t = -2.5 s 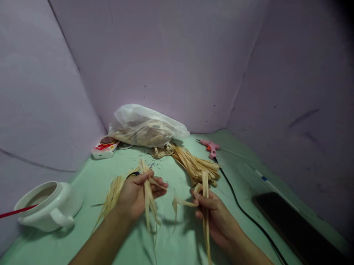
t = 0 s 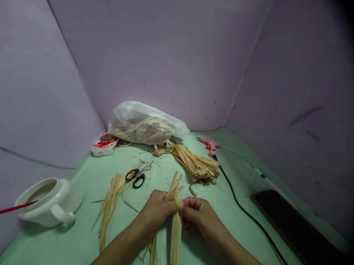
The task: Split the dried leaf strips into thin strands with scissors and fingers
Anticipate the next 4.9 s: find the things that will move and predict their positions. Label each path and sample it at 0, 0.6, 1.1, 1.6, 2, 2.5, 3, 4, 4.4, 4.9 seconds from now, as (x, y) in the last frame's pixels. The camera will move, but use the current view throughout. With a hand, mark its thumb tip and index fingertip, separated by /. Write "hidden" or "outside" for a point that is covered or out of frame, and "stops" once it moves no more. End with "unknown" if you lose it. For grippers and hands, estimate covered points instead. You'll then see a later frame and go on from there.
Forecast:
black-handled scissors: (139, 174) (139, 174) (139, 174) (139, 174) (139, 174) (139, 174) (139, 174) (139, 174) (134, 175) (131, 164)
bunch of partly split leaf strands: (175, 210) (164, 203) (139, 194) (130, 199) (170, 204) (173, 204) (135, 190) (103, 225) (96, 205) hidden
single wide dried leaf strip: hidden hidden hidden hidden hidden hidden hidden (190, 161) (195, 148) (203, 227)
left hand: (179, 210)/(181, 215) (174, 194)/(172, 198) (143, 169)/(144, 171) (138, 165)/(135, 168) (181, 197)/(175, 204) (184, 201)/(178, 205) (144, 171)/(143, 178) (131, 170)/(129, 176) (136, 178)/(139, 178) (141, 167)/(138, 166)
right hand: (177, 208)/(182, 213) (188, 191)/(189, 197) (201, 180)/(209, 192) (222, 185)/(218, 182) (183, 196)/(186, 201) (180, 201)/(178, 202) (179, 200)/(177, 199) (201, 163)/(202, 166) (218, 148)/(220, 148) (180, 187)/(185, 194)

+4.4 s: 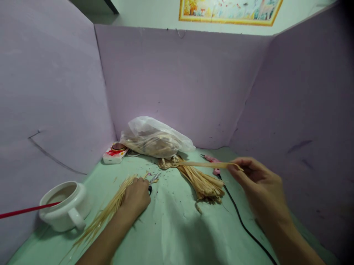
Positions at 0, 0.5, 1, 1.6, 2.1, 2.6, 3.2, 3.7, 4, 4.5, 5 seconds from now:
black-handled scissors: (150, 185) (150, 174) (188, 227) (192, 219) (189, 222) (185, 216) (153, 190) stops
single wide dried leaf strip: (207, 165) (215, 242) (222, 244) (220, 249) (218, 253) (215, 254) outside (212, 255) (203, 241) (174, 238) (188, 249)
left hand: (146, 188)/(148, 189) (155, 178)/(151, 176) (190, 226)/(189, 233) (189, 230)/(193, 212) (190, 233)/(198, 233) (182, 222)/(188, 228) (191, 216)/(197, 220) unknown
right hand: (228, 167)/(230, 167) (193, 200)/(196, 208) (204, 194)/(207, 205) (204, 196)/(207, 209) (201, 203)/(204, 217) (198, 204)/(200, 216) (186, 219)/(189, 236) (189, 213)/(185, 213) (191, 212)/(194, 212) outside (188, 215)/(190, 222)

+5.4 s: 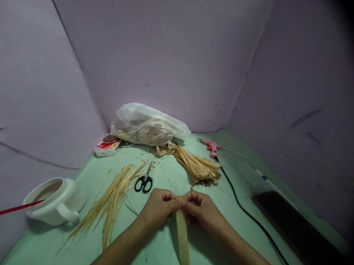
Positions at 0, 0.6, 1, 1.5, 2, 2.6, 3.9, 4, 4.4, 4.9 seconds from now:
single wide dried leaf strip: (182, 234) (182, 229) (183, 215) (119, 207) (183, 222) (182, 210) (219, 208) (208, 217) (181, 217) (173, 219)
left hand: (182, 202)/(178, 210) (178, 204)/(178, 210) (176, 190)/(173, 200) (139, 165)/(137, 167) (186, 200)/(183, 195) (181, 204)/(177, 211) (133, 165)/(130, 169) (147, 172)/(143, 180) (180, 195)/(178, 205) (171, 197)/(167, 204)
right hand: (178, 201)/(184, 205) (181, 204)/(183, 208) (186, 189)/(189, 195) (234, 175)/(226, 173) (179, 199)/(180, 202) (179, 200)/(184, 208) (205, 189)/(203, 192) (196, 188)/(193, 192) (179, 195)/(173, 195) (173, 222)/(169, 196)

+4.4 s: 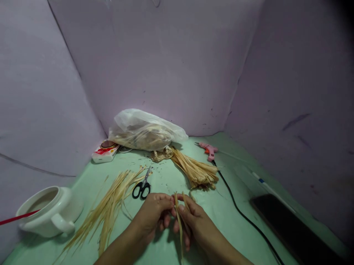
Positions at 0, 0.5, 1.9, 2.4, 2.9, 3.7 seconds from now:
single wide dried leaf strip: (180, 225) (171, 227) hidden hidden hidden hidden
left hand: (178, 201)/(176, 212) (169, 204)/(165, 211) (86, 214)/(92, 207) (112, 207)/(113, 205) (179, 202)/(179, 202) (179, 200)/(181, 201)
right hand: (177, 202)/(172, 201) (171, 229)/(167, 202) outside outside (186, 208)/(185, 197) (190, 208)/(189, 197)

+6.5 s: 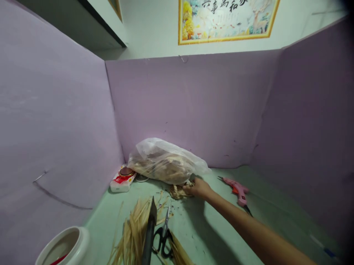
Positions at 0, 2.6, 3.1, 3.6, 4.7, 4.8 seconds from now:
dark-handled hammer: hidden (163, 255) hidden hidden (199, 189) (200, 188)
small woven straw piece: (180, 191) (115, 213) stops
right hand: (186, 189)/(189, 186) (177, 242)/(171, 231) unknown

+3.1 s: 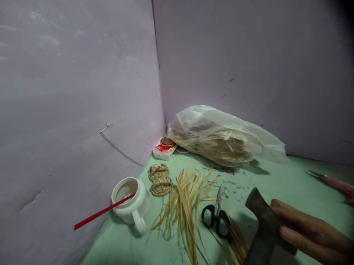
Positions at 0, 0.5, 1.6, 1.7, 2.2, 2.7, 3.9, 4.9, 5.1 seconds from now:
dark-handled hammer: hidden hidden (284, 181) (284, 180) (256, 164) (252, 165) (293, 178) (290, 180) (288, 177)
pink glue gun: (342, 187) (342, 187) (342, 187) (342, 187) (342, 187) outside outside stops
small metal nail: hidden hidden (273, 177) (274, 177) (276, 177) (309, 182) (277, 177) stops

